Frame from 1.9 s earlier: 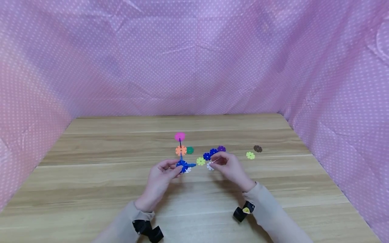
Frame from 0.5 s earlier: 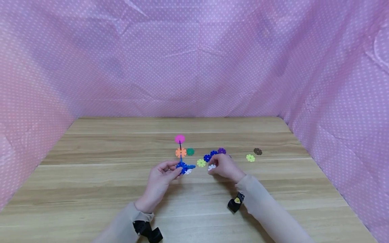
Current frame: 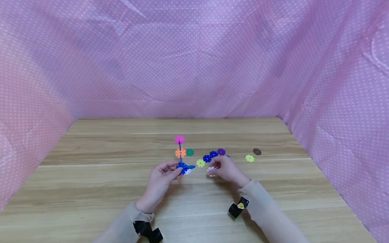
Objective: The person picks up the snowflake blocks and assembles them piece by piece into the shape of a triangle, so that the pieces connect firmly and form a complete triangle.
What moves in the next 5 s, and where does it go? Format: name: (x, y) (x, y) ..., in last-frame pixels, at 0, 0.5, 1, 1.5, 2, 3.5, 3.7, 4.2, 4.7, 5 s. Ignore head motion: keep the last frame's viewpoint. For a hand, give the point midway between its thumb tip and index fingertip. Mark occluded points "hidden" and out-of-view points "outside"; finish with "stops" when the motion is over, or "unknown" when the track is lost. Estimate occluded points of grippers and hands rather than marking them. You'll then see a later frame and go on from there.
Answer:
multicolored snowflake block assembly: (181, 161) (181, 161) (183, 163) (185, 164) (186, 164) (185, 167) (186, 168) (183, 166) stops
white snowflake block: (211, 171) (205, 173) (206, 171) (205, 170) (204, 172) (200, 175) stops
left hand: (178, 168) (178, 169) (181, 171) (183, 171) (184, 172) (182, 175) stops
right hand: (207, 173) (203, 174) (204, 171) (203, 170) (202, 172) (198, 175) (199, 175) (215, 168) (227, 158) (226, 157)

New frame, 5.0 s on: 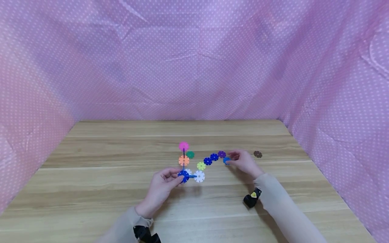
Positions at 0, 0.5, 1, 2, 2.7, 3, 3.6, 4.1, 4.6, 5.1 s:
light blue snowflake block: (227, 160) (227, 160) (229, 162) (219, 173) (208, 172) (208, 171) (210, 170) (212, 169) (212, 171) (212, 173)
right hand: (226, 159) (224, 160) (224, 164) (215, 176) (207, 175) (207, 174) (210, 171) (211, 171) (212, 174) (211, 175)

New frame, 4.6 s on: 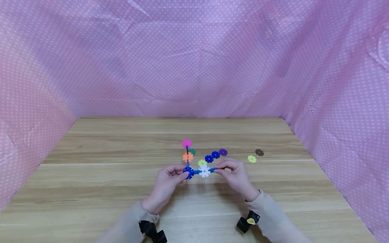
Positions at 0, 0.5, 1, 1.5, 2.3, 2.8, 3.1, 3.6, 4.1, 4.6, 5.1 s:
multicolored snowflake block assembly: (188, 165) (188, 167) (188, 168) (187, 163) (180, 163) stops
white snowflake block: (205, 171) (204, 173) (203, 175) (203, 171) (195, 170) stops
light blue snowflake block: (213, 169) (213, 171) (211, 173) (211, 169) (204, 169) stops
yellow-green snowflake block: (252, 159) (252, 159) (252, 159) (252, 159) (252, 159) (252, 159) (252, 157) (252, 158) (253, 159) (243, 162) (229, 168)
left hand: (186, 173) (186, 175) (185, 176) (184, 172) (177, 170) stops
right hand: (213, 172) (212, 173) (211, 175) (211, 172) (229, 161) (250, 155) (250, 157) (249, 159) (248, 162) (239, 164) (227, 168)

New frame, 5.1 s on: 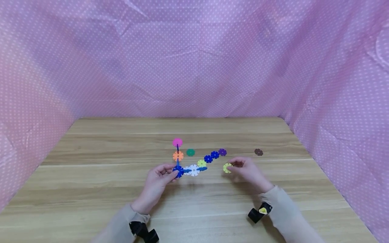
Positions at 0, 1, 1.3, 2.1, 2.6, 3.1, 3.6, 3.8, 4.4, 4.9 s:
light blue snowflake block: (202, 169) (204, 169) (204, 168) (205, 174) (203, 175) (203, 177) (201, 175) stops
yellow-green snowflake block: (227, 168) (212, 167) (213, 167) (213, 173) (210, 174) (210, 175) (208, 174) stops
right hand: (226, 168) (212, 168) (212, 168) (211, 174) (209, 176) (208, 177) (208, 176) (209, 172) stops

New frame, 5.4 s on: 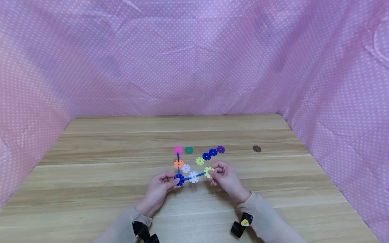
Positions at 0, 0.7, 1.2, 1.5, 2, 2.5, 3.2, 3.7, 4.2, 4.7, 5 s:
multicolored snowflake block assembly: (179, 172) (177, 170) (173, 166) (173, 160) (168, 148) (168, 144) (164, 149) (157, 147) (159, 147) stops
white snowflake block: (194, 177) (192, 176) (188, 174) (187, 170) (180, 160) (179, 157) (177, 163) (170, 162) (172, 161) stops
light blue snowflake block: (201, 175) (199, 175) (195, 174) (195, 170) (187, 162) (186, 160) (183, 162) (177, 160) (179, 160) stops
yellow-green snowflake block: (208, 172) (207, 174) (203, 174) (202, 171) (194, 165) (194, 163) (191, 165) (184, 162) (186, 162) stops
left hand: (177, 180) (175, 178) (171, 173) (168, 166) (185, 165) (183, 163) (185, 164) (179, 162) (180, 161) (174, 159) (175, 158)
right hand: (207, 174) (205, 175) (203, 174) (202, 170) (196, 165) (194, 163) (192, 164) (214, 147) (218, 150) (220, 152) (219, 155)

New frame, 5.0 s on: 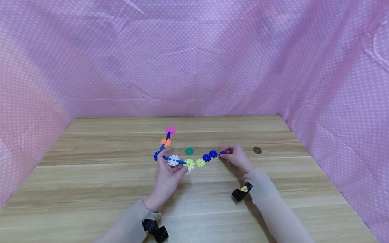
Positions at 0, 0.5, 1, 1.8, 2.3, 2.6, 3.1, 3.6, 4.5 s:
multicolored snowflake block assembly: (162, 148) (163, 148) (165, 148) (166, 148) (169, 148) (170, 149) (171, 149) (170, 161) (178, 181)
white snowflake block: (174, 160) (174, 159) (176, 159) (178, 159) (180, 161) (180, 162) (184, 159) (186, 167) (193, 186)
light blue snowflake block: (182, 162) (183, 161) (185, 160) (186, 160) (187, 163) (188, 164) (192, 159) (193, 166) (201, 185)
yellow-green snowflake block: (190, 164) (191, 163) (193, 162) (194, 162) (195, 164) (196, 165) (200, 161) (202, 164) (208, 183)
purple snowflake block: (224, 153) (210, 161) (202, 165) (203, 163) (203, 166) (204, 167) (208, 159) (210, 162) (216, 181)
left hand: (176, 159) (177, 158) (179, 158) (181, 157) (183, 161) (184, 162) (184, 156) (155, 147) (169, 162)
right hand: (220, 156) (210, 163) (202, 167) (201, 165) (202, 169) (201, 170) (207, 164) (208, 165) (214, 187)

